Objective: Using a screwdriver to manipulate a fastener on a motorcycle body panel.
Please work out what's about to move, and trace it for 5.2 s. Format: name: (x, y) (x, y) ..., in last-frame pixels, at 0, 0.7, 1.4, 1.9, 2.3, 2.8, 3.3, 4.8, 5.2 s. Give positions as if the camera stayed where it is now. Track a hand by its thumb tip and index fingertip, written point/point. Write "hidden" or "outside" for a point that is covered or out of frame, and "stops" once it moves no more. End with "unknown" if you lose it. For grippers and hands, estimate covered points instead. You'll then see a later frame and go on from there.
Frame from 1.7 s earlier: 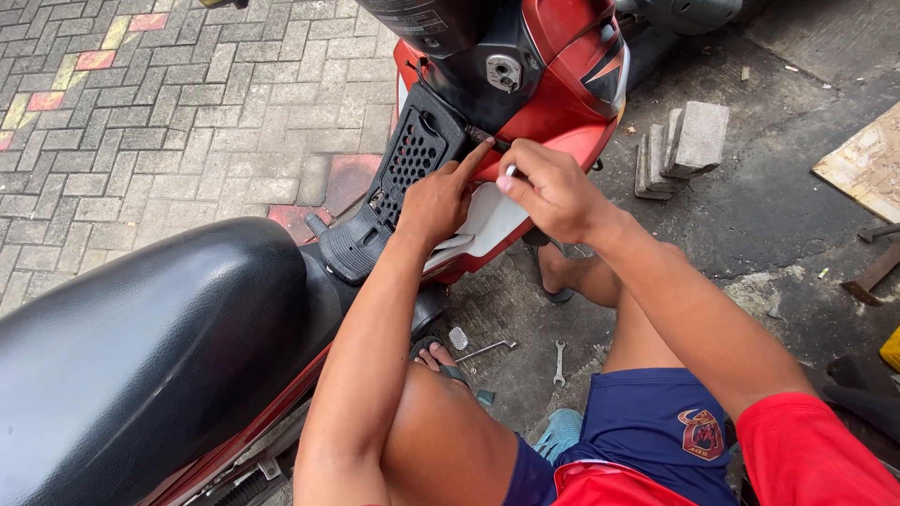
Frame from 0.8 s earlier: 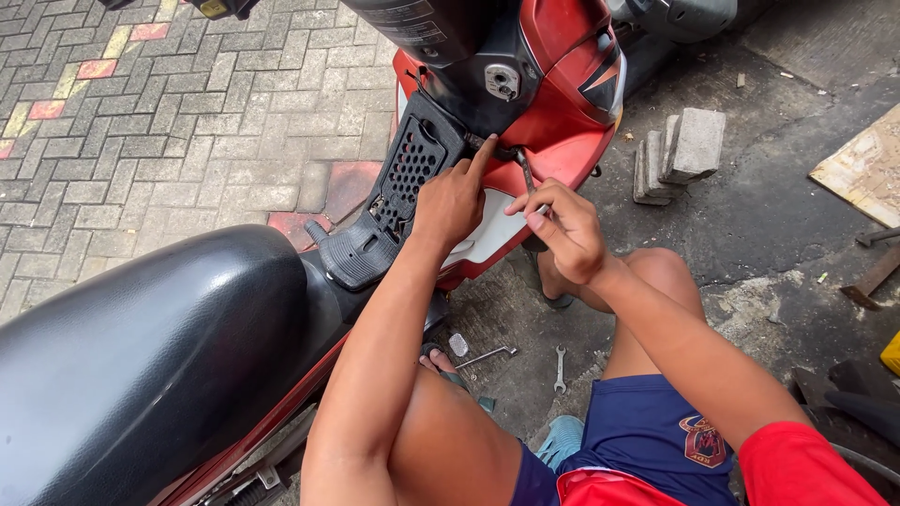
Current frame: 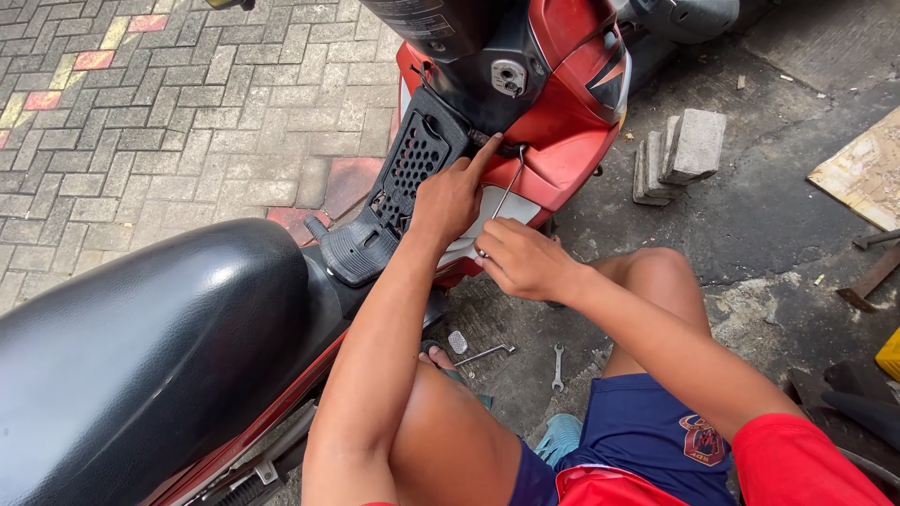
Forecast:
silver offset ring wrench: (502, 201) (525, 207) (553, 155) (505, 181) (496, 199) (557, 177) (546, 160) (549, 157) (555, 144)
left hand: (474, 183)/(496, 135) (471, 187)/(495, 136) (470, 189)/(495, 136) (470, 190)/(496, 137) (467, 189)/(495, 137) (492, 168)/(494, 136) (492, 166)/(493, 130) (469, 160)/(471, 136) (468, 163)/(469, 136)
right hand: (474, 256)/(483, 253) (540, 237)/(524, 243) (586, 158)/(564, 174) (495, 188)/(489, 197) (466, 248)/(473, 246) (590, 194)/(588, 192) (558, 162)/(555, 160) (554, 162)/(553, 166) (572, 136)/(568, 147)

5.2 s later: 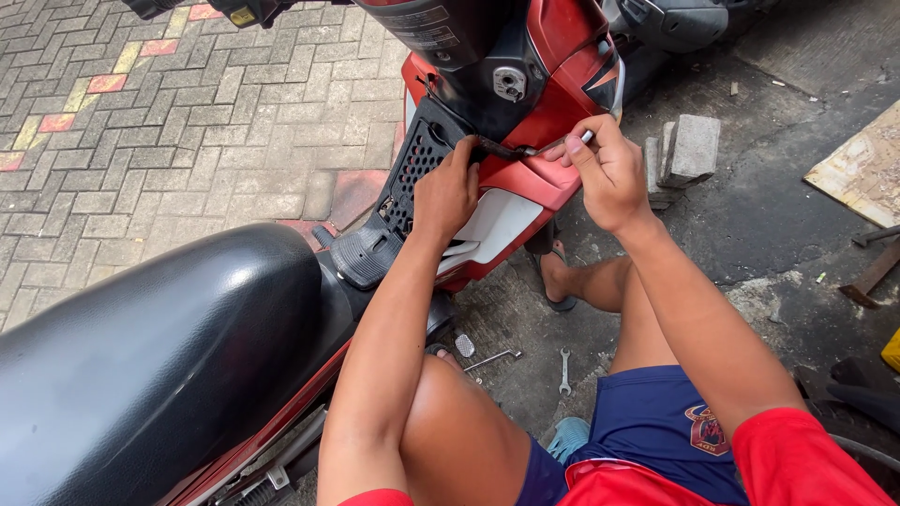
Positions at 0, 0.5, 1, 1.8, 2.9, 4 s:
silver offset ring wrench: (558, 143) (534, 147) (500, 196) (555, 142) (511, 193) (568, 148)
right hand: (574, 135)/(571, 146) (530, 146)/(531, 150) (474, 247)/(480, 243) (570, 136)/(566, 144) (486, 240)/(491, 236) (590, 138)/(585, 142)

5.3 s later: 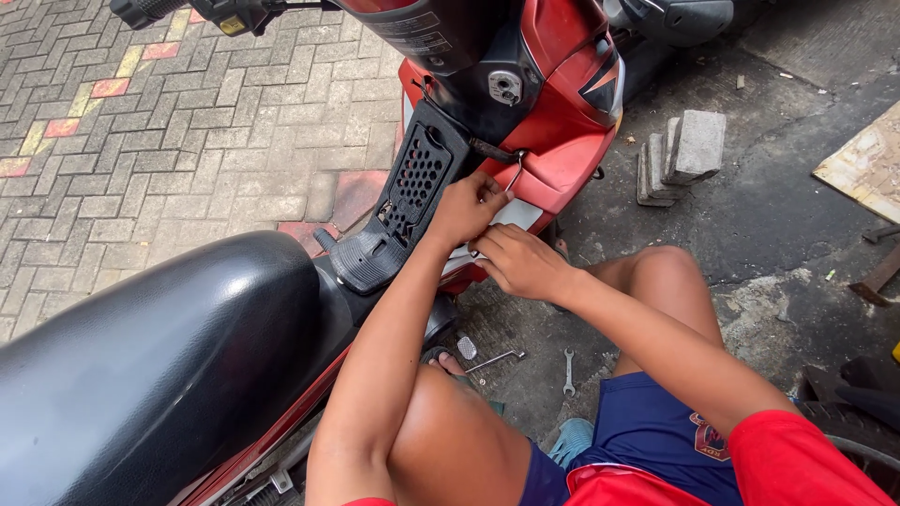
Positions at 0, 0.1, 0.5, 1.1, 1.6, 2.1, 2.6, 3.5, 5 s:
silver offset ring wrench: (502, 198) (498, 200) (509, 177) (489, 180) (518, 142) (536, 132) (494, 146) (487, 186) (580, 153)
left hand: (510, 196)/(500, 193) (508, 209)/(504, 204) (493, 201)/(495, 187) (465, 184)/(471, 171) (524, 140)/(512, 117) (535, 131)/(540, 117) (490, 148)/(481, 156) (475, 197)/(462, 206) (497, 195)/(483, 195)
right hand: (473, 258)/(481, 253) (476, 262)/(486, 255) (599, 278)/(595, 259) (585, 275)/(580, 264) (583, 277)/(579, 267) (581, 279)/(575, 269) (588, 277)/(583, 268) (583, 281)/(583, 274) (574, 150)/(564, 158)

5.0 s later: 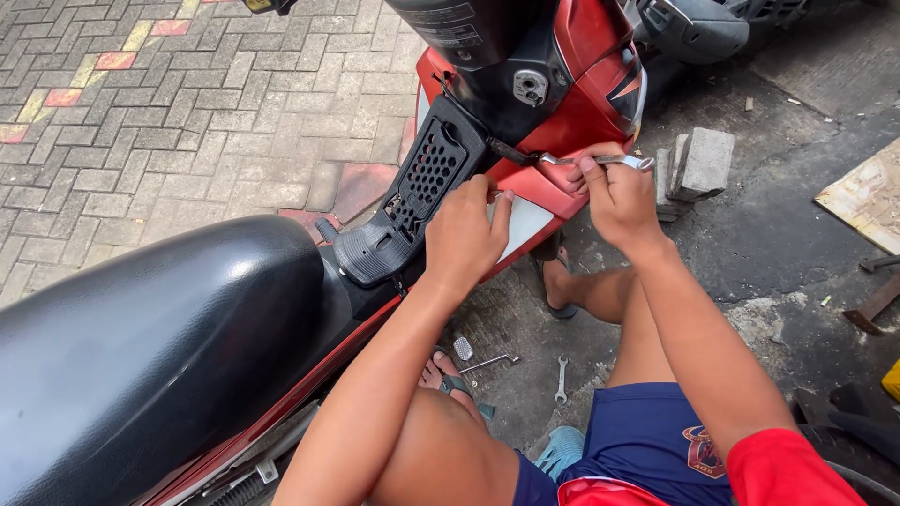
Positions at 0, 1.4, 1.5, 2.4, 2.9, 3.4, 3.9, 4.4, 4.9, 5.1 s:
silver offset ring wrench: (595, 160) (510, 206) (511, 207) (582, 150) (545, 157) (523, 207) (593, 158) (580, 140) (508, 209) (518, 209)
left hand: (510, 196)/(495, 194) (467, 209)/(481, 165) stops
right hand: (589, 157)/(578, 164) (506, 208)/(516, 208) (507, 208)/(519, 208) (566, 147)/(559, 158) (533, 154)/(532, 160) (522, 202)/(516, 199) (583, 151)/(570, 162) (571, 139)/(561, 149) (510, 208)/(511, 207) (521, 205)/(511, 200)

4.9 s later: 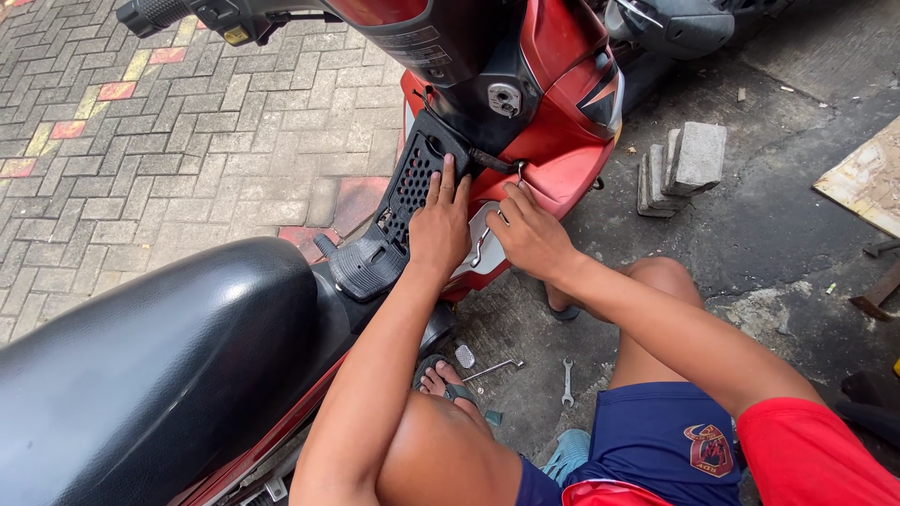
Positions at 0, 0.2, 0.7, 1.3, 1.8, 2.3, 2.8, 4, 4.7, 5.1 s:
silver offset ring wrench: (494, 218) (503, 218) (566, 156) (544, 158) (500, 218) (518, 208) (559, 153) (503, 218) (570, 205) (569, 177)
right hand: (495, 217)/(496, 216) (505, 214)/(497, 210) (553, 150)/(543, 170) (530, 156)/(526, 161) (500, 215)/(490, 206) (510, 207)/(508, 205) (544, 150)/(536, 159) (508, 213)/(495, 209) (564, 200)/(552, 204) (558, 172)/(549, 175)

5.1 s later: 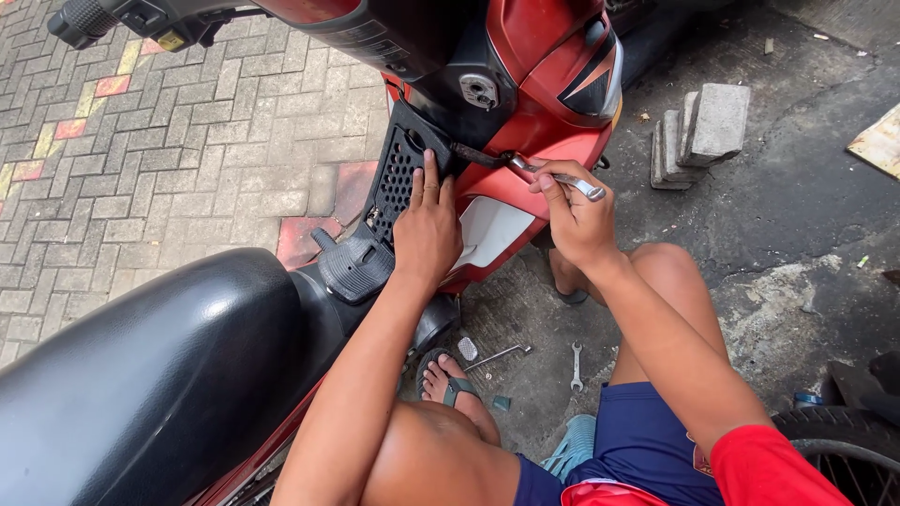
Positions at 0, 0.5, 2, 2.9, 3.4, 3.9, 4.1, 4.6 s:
silver offset ring wrench: (557, 176) (532, 150) (539, 193) (535, 143) (536, 137) (533, 136) (532, 140) (475, 212)
right hand: (544, 170)/(535, 174) (519, 153)/(512, 158) (525, 194)/(523, 197) (519, 146)/(515, 156) (524, 140)/(519, 149) (521, 138)/(516, 146) (520, 141)/(516, 148) (471, 211)/(479, 213)

